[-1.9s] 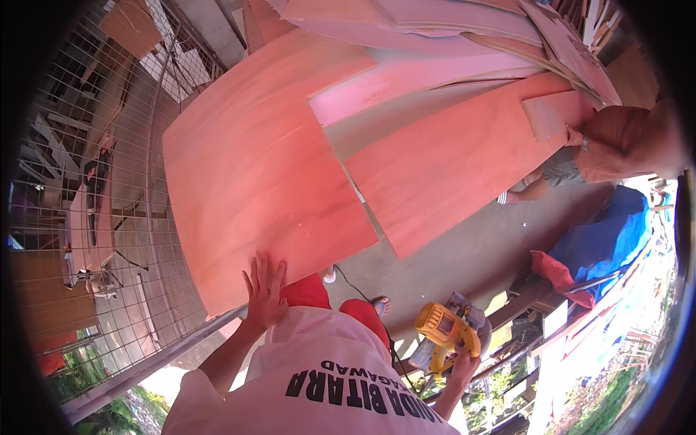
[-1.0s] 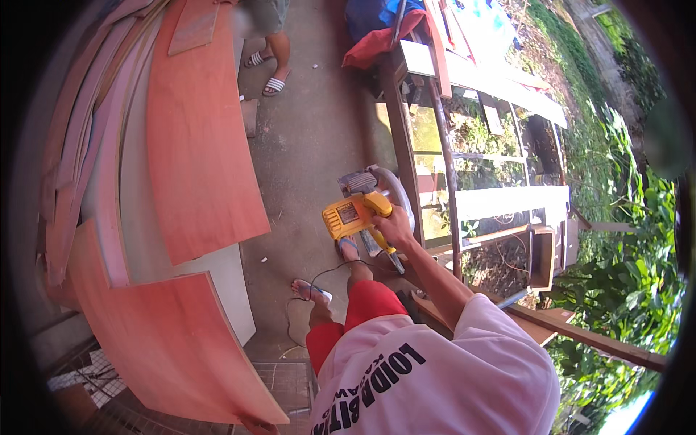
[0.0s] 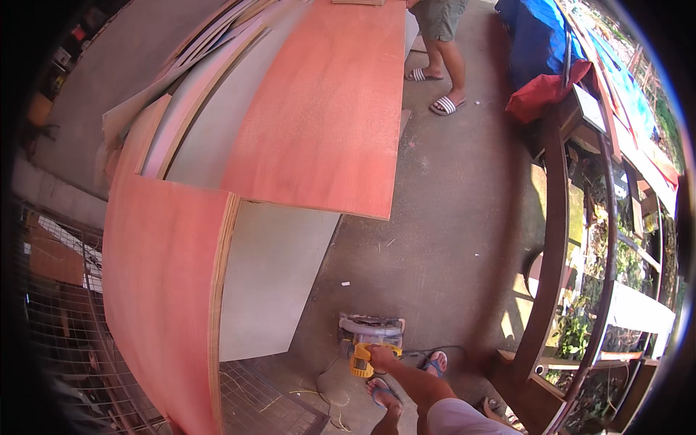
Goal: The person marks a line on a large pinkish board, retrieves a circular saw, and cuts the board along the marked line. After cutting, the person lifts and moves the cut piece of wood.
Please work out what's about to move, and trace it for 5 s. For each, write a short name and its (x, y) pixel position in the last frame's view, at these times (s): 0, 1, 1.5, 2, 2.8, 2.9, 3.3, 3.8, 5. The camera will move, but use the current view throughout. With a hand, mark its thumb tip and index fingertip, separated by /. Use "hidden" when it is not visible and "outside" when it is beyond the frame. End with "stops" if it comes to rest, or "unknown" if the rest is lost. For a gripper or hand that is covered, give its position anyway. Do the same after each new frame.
long pinkish plywood strip: (332, 103) (358, 68) (390, 77) (440, 84) outside outside outside (209, 4) (210, 23)
large L-shaped pinkish board: (163, 283) (195, 264) (181, 278) (175, 270) (153, 281) (153, 281) (153, 281) (153, 281) (167, 323)
left hand: (169, 423)/(180, 418) (190, 408)/(203, 399) (187, 414)/(198, 407) (160, 419)/(146, 425) unknown
right hand: (365, 359)/(366, 350) (377, 148)/(395, 174) (420, 200)/(438, 197) (516, 215)/(524, 207) unknown

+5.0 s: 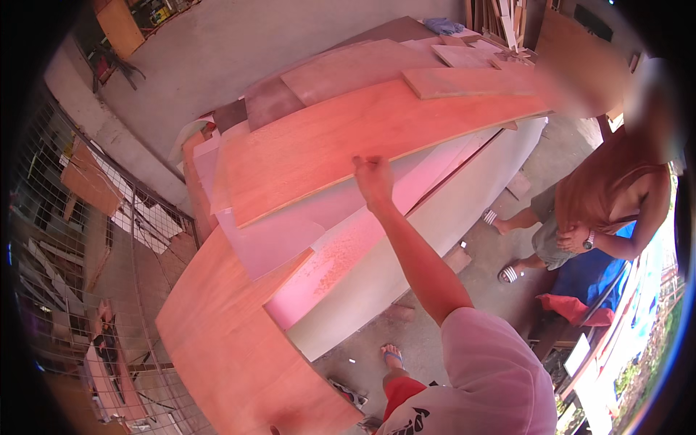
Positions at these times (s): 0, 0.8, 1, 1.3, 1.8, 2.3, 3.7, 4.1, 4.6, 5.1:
long pinkish plywood strip: (375, 125) (398, 107) (387, 106) (379, 99) (408, 69) (400, 46) stops
large L-shaped pinkish board: (234, 359) (225, 337) (230, 356) (232, 363) (224, 324) (244, 365) (258, 353) (284, 401) outside outside
left hand: (274, 430)/outside (260, 403)/(258, 408) (264, 420)/(266, 422) outside (248, 394)/(253, 397) outside (215, 401)/(221, 396) outside outside outside
right hand: (349, 158)/(364, 168) (401, 123)/(410, 130) (400, 120)/(404, 129) (390, 115)/(389, 119) (396, 68)/(409, 70) (400, 105)/(402, 103) (304, 343)/(331, 336) (329, 406)/(353, 398) outside outside

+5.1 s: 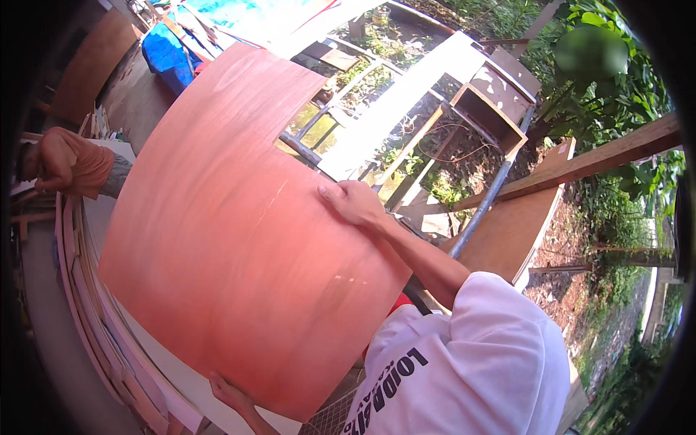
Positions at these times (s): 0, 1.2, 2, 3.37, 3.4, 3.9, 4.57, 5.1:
large L-shaped pinkish board: (245, 239) (310, 144) (334, 179) (360, 152) (358, 152) (339, 166) (325, 159) (316, 161)
left hand: (210, 374)/(216, 364) (199, 142)/(202, 148) (251, 150)/(248, 158) (354, 152)/(358, 131) (355, 153)/(358, 132) (247, 191)/(257, 206) (214, 165)/(224, 172) (200, 120)/(204, 127)
right hand: (321, 189)/(337, 197) (370, 192)/(372, 209) (353, 240)/(355, 256) (350, 249)/(352, 261) (351, 249)/(351, 261) (306, 253)/(302, 263) (431, 189)/(447, 197) (399, 247)/(392, 267)

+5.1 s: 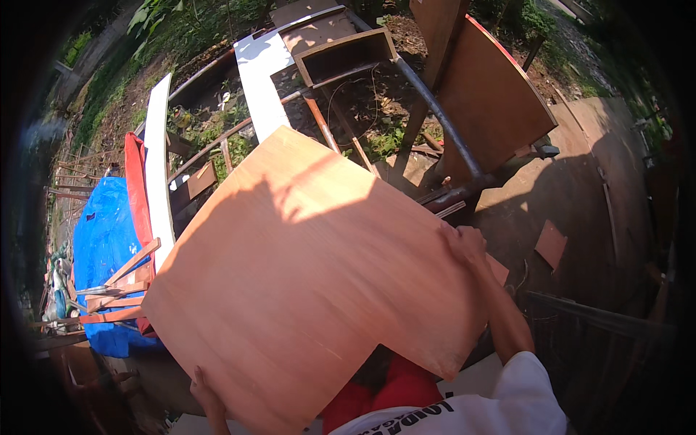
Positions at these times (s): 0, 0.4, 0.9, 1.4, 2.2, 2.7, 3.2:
large L-shaped pinkish board: (304, 272) (325, 247) (370, 258) (368, 245) (385, 245) (354, 221) (346, 212)
left hand: (197, 369)/(206, 366) (202, 210)/(202, 223) (297, 134)/(293, 132) (322, 105)/(321, 97) (278, 313)/(290, 315) (245, 292)/(248, 301) (241, 282)/(244, 291)
right hand: (444, 224)/(458, 241) (462, 332)/(458, 340) (396, 381)/(386, 380) (373, 360)/(371, 354) (470, 292)/(460, 297) (423, 281)/(424, 284) (415, 278)/(408, 284)

